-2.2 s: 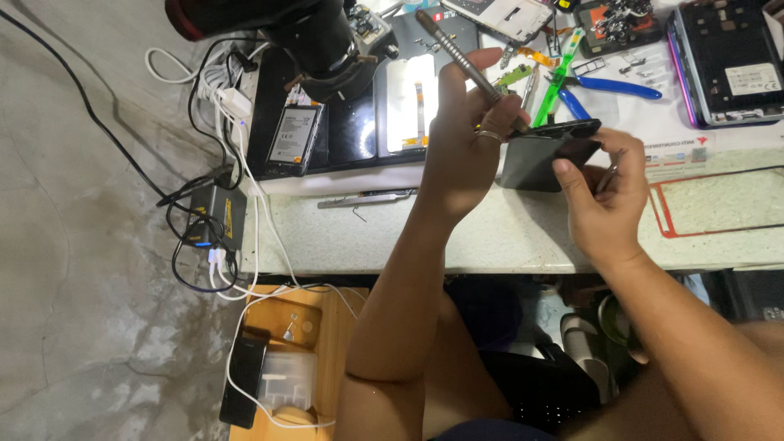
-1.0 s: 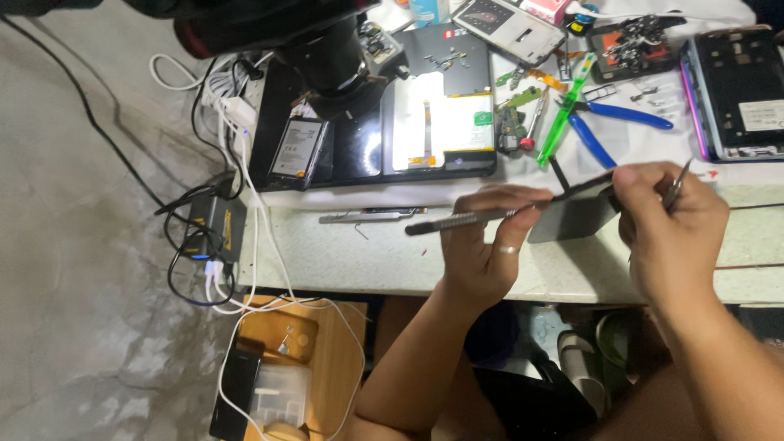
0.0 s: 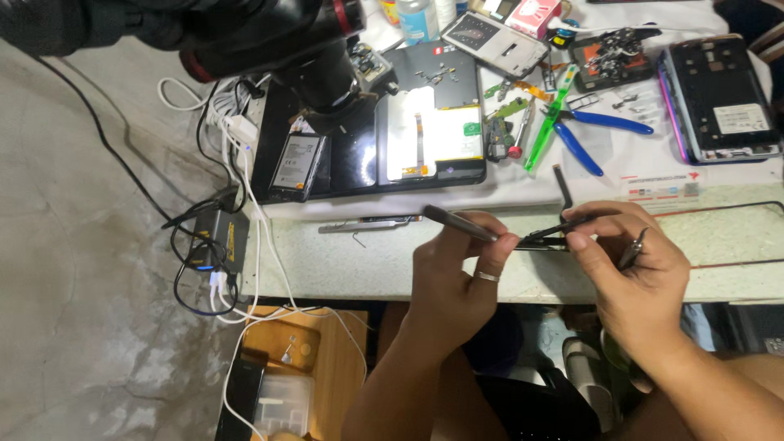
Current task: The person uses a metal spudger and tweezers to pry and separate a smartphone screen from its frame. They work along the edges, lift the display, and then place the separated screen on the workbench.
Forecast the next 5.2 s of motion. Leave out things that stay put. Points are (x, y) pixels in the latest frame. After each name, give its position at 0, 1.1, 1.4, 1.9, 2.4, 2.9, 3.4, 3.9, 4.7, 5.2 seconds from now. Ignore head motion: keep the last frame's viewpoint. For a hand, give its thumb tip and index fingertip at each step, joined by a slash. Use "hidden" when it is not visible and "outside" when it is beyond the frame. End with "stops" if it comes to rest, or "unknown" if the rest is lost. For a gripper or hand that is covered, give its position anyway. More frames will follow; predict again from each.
silver craft knife: (469, 228) (462, 295) (466, 265) (462, 170) (494, 266) (468, 175) (478, 252) (493, 262) (384, 210) (372, 222)
thin metal spudger: (632, 252) (635, 240) (637, 233) (644, 222) (636, 213) (644, 225) (644, 221) (645, 224) (650, 223) (628, 215)
glossy phone screen panel with flex cable: (545, 247) (558, 235) (556, 236) (552, 243) (558, 234) (557, 249) (559, 249) (567, 250) (565, 254) (548, 247)
phone screen backing frame with yellow stickers: (555, 230) (562, 223) (565, 216) (568, 208) (566, 201) (572, 213) (569, 214) (573, 214) (583, 214) (563, 208)
left hand: (513, 237)/(501, 229) (518, 254)/(506, 246) (519, 239)/(504, 229) (511, 201)/(499, 191) (527, 238)/(519, 232) (522, 204)/(510, 199) (515, 248)/(507, 237) (533, 255)/(520, 242) (449, 215)/(448, 203) (347, 227)/(349, 223)
right hand: (573, 237)/(578, 237) (588, 225)/(586, 226) (590, 220)/(589, 215) (599, 208)/(595, 207) (589, 205)/(587, 202) (595, 226)/(590, 213) (595, 225)/(590, 212) (596, 229)/(589, 216) (610, 228)/(599, 218) (589, 220)/(581, 210)

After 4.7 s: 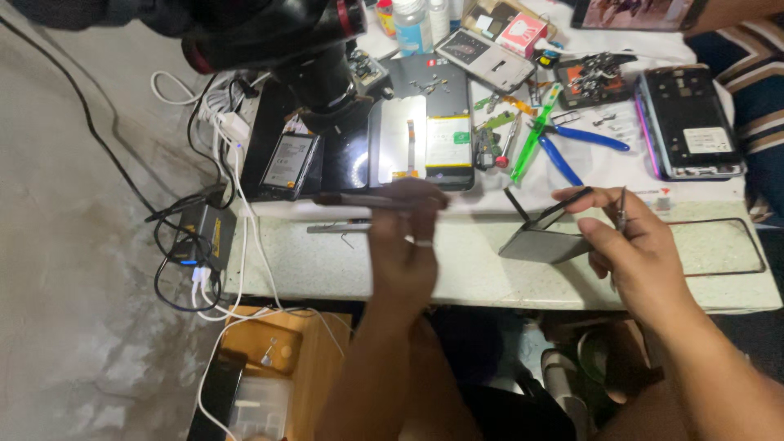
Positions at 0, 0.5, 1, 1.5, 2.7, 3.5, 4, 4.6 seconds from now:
silver craft knife: (374, 202) (361, 219) stops
thin metal spudger: (620, 218) (601, 210) (595, 213) (592, 216) (616, 206) (518, 374) (490, 366) (463, 357)
glossy phone screen panel with flex cable: (543, 246) (528, 240) (523, 240) (522, 242) (548, 232) (470, 203) (471, 203) (478, 203)
phone screen backing frame with yellow stickers: (560, 209) (542, 203) (539, 204) (539, 207) (559, 195) (486, 200) (486, 206) (495, 206)
left hand: (437, 202)/(436, 191) (336, 219)/(337, 216) (327, 211)/(323, 211) (574, 415)/(565, 384) (578, 310)/(536, 230) (500, 242)/(448, 169) (493, 244)/(457, 169) (490, 246)/(475, 171)
right hand: (584, 222)/(575, 213) (565, 215)/(558, 206) (563, 219)/(556, 210) (559, 219)/(551, 210) (585, 206)/(579, 199) (498, 375)/(525, 371) (434, 290)/(443, 286) (453, 383)/(457, 395)

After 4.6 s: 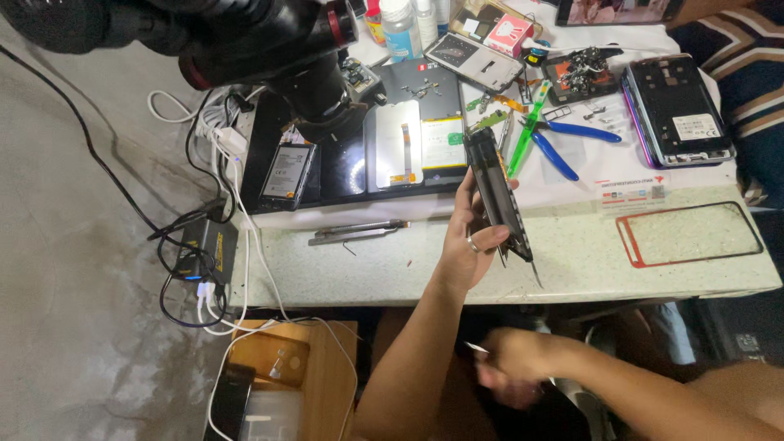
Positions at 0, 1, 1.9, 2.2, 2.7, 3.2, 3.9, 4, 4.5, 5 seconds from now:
thin metal spudger: (483, 352) (595, 205) (585, 188) (585, 206) (591, 222) (562, 231) (591, 211) (596, 206) (573, 221) (575, 223)
glossy phone screen panel with flex cable: (489, 194) (508, 186) (530, 162) (519, 171) (504, 178) (496, 184) (517, 182) (522, 181) (491, 169) (490, 171)
phone screen backing frame with yellow stickers: (506, 196) (546, 185) (551, 159) (551, 171) (552, 192) (535, 186) (558, 180) (559, 177) (538, 183) (538, 187)
left hand: (504, 235)/(483, 163) (507, 217)/(509, 175) (535, 224)/(514, 171) (521, 212)/(506, 189) (495, 216)/(498, 219) (507, 221)/(492, 205) (534, 239)/(499, 193) (530, 238)/(501, 196) (483, 218)/(481, 217) (481, 216)/(481, 218)
right hand: (475, 379)/(480, 390) (563, 210)/(563, 216) (563, 183)/(566, 180) (562, 200)/(563, 195) (555, 216)/(558, 237) (542, 224)/(553, 230) (568, 199)/(573, 215) (567, 196)/(570, 208) (539, 213)/(541, 222) (538, 217)/(543, 228)

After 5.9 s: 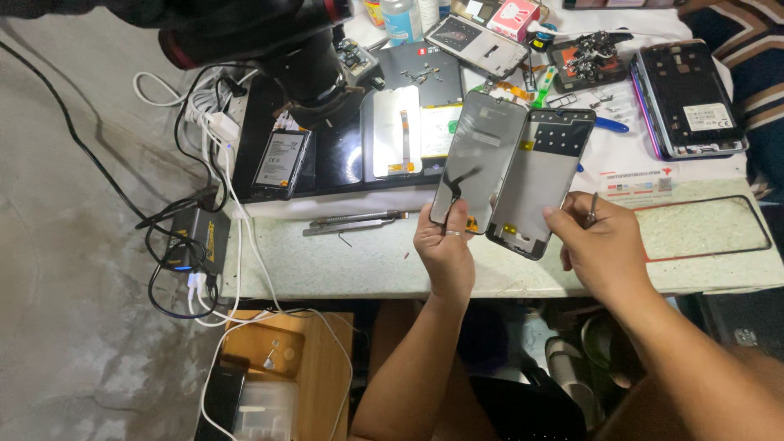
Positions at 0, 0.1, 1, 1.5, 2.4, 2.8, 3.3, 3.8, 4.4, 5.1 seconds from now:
thin metal spudger: (590, 217) (592, 216) (581, 231) (601, 223) (564, 234) (524, 216) (572, 182) (589, 166) stops
glossy phone screen panel with flex cable: (479, 160) (479, 159) (471, 163) (482, 158) (453, 154) (461, 158) (495, 165) (505, 157) stops
phone screen backing frame with yellow stickers: (541, 181) (541, 180) (534, 181) (557, 183) (541, 258) (524, 258) stops
left hand: (459, 205)/(459, 207) (460, 205)/(460, 209) (442, 204)/(444, 190) (450, 200)/(459, 188) (427, 202)/(433, 194) (429, 204)/(441, 194) (476, 215)/(458, 185) (494, 224)/(466, 190) (486, 217)/(464, 187) (488, 221)/(468, 189)
right hand: (548, 210)/(552, 226) (548, 209)/(553, 228) (546, 209)/(549, 218) (567, 190)/(568, 192) (542, 250)/(554, 247) (507, 241)/(518, 214) (528, 168)/(532, 161) (537, 158)/(545, 146) (533, 159)/(541, 145) (536, 162)/(546, 151)

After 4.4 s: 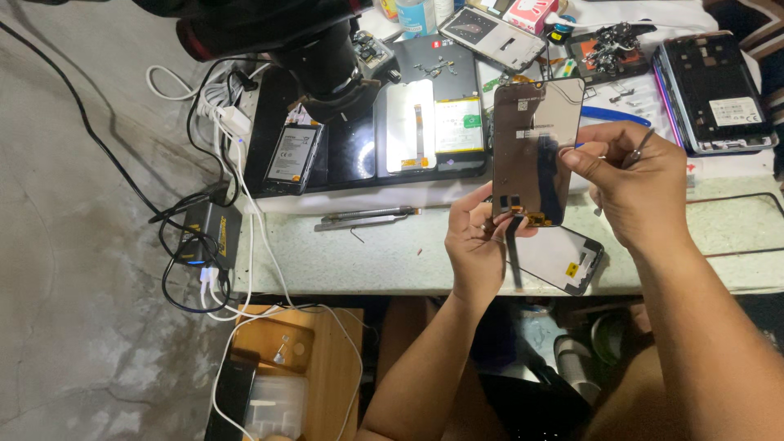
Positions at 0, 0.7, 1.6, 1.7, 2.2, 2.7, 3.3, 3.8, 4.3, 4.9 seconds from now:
thin metal spudger: (630, 163) (630, 165) (643, 185) (643, 185) (641, 183) (636, 184) (605, 207) (630, 186) (615, 184) (573, 209)
glossy phone screen panel with flex cable: (535, 153) (539, 157) (547, 172) (546, 171) (547, 171) (544, 172) (540, 178) (541, 176) (520, 200) (413, 110)
left hand: (515, 216)/(493, 183) (517, 220)/(496, 186) (528, 225)/(506, 231) (528, 224)/(509, 228) (528, 229)/(511, 232) (524, 229)/(511, 231) (501, 213)/(521, 188) (508, 221)/(522, 197) (511, 243)/(477, 174) (407, 140)/(410, 111)
right hand: (569, 154)/(577, 140) (572, 158)/(582, 146) (577, 176)/(591, 164) (576, 176)/(590, 164) (580, 172)/(589, 163) (575, 174)/(589, 162) (544, 199)/(544, 185) (565, 177)/(593, 150) (550, 192)/(554, 163) (553, 227)/(563, 204)

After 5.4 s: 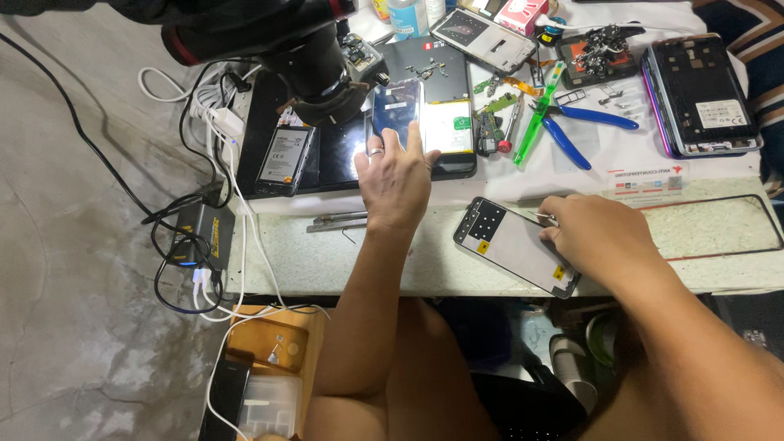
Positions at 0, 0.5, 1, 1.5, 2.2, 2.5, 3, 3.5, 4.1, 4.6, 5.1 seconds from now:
thin metal spudger: (548, 218) (550, 219) (564, 207) (564, 206) (549, 216) (604, 188) (629, 215) (528, 243) (475, 236) (523, 200) (505, 247)
phone screen backing frame with yellow stickers: (518, 246) (521, 250) (533, 238) (529, 234) (536, 264) (526, 230) (540, 257) (534, 261) stops
left hand: (437, 154)/(409, 124) (445, 163)/(408, 136) (487, 199)/(471, 168) (475, 227)/(469, 197) (481, 240)/(483, 211) (464, 227)/(456, 192) (482, 237)/(482, 217) (507, 264)/(507, 235) (472, 251)/(470, 236) (464, 237)/(460, 226) (498, 260)/(495, 249)
right hand: (544, 233)/(547, 216) (554, 229)/(550, 223) (564, 213)/(563, 212) (539, 210)/(552, 208) (511, 225)/(535, 224) (564, 190)/(576, 188) (622, 147)/(595, 186) (553, 191)/(542, 187) (532, 197)/(519, 206) (592, 168)/(580, 176) (554, 231)/(542, 230)

